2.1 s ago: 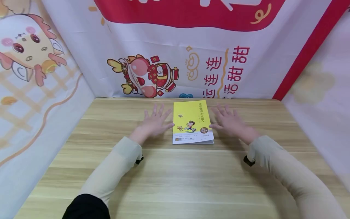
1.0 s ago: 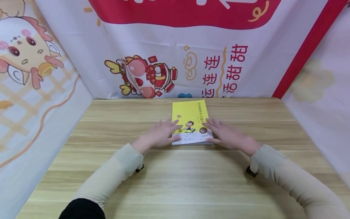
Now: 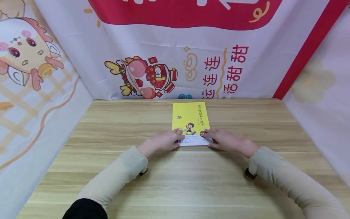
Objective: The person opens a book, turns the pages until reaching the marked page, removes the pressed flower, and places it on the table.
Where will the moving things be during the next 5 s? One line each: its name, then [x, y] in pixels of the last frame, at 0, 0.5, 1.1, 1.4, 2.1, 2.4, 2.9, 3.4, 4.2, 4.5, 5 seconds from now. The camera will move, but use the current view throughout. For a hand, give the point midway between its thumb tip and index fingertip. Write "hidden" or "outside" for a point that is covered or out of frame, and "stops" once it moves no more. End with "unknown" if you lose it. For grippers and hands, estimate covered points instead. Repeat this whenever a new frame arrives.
yellow-covered children's book: [191, 123] [192, 123] [192, 123] [191, 122] [192, 122] [192, 122] [192, 123] [191, 123] [191, 122] [185, 121] [177, 120]
left hand: [181, 141] [181, 141] [182, 141] [183, 141] [188, 143] [188, 143] [188, 136] [189, 131] [179, 114] [172, 116] [172, 123]
right hand: [201, 140] [200, 140] [201, 139] [202, 138] [202, 134] [203, 132] [207, 129] [199, 140] stops

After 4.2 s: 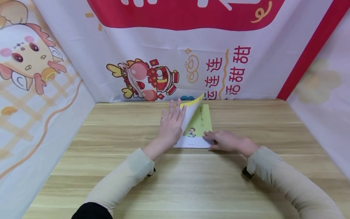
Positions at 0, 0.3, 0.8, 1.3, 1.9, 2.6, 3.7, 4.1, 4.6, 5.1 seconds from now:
yellow-covered children's book: [192, 124] [187, 123] [179, 122] [177, 124] stops
left hand: [180, 116] [174, 118] [173, 125] [170, 128] unknown
right hand: [202, 143] [202, 143] [202, 143] [202, 142] [203, 142] [204, 138] [203, 136] [204, 136] [202, 132] [197, 120]

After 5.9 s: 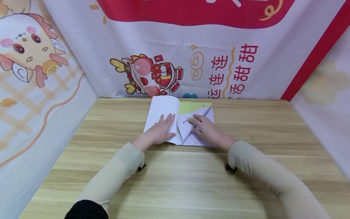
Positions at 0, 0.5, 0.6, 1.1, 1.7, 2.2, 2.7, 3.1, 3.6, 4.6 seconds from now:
right hand: [187, 124] [184, 122] [182, 123] [175, 125] [175, 122] [178, 130] [191, 136] [196, 140] [202, 140] [205, 136]

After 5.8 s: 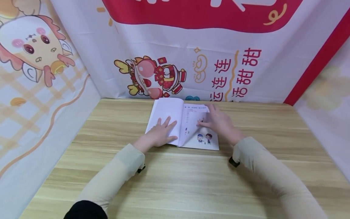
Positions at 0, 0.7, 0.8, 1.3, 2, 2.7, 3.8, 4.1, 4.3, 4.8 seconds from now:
right hand: [198, 114] [187, 124] [186, 125] [180, 129] [176, 137] [181, 134] [195, 139] [200, 141] stops

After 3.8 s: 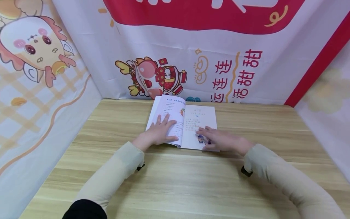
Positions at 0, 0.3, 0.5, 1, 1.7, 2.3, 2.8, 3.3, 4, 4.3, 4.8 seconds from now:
right hand: [196, 140] [201, 142] [201, 142] [201, 142] [205, 138] [206, 132] [202, 125] [202, 112] [183, 131] [181, 133] [178, 137]

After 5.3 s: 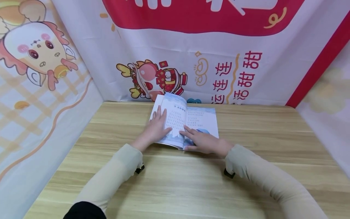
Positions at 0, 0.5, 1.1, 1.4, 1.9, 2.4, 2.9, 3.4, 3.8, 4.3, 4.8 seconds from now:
left hand: [166, 119] [170, 121] [177, 125] [176, 125] [178, 127] [176, 131] stops

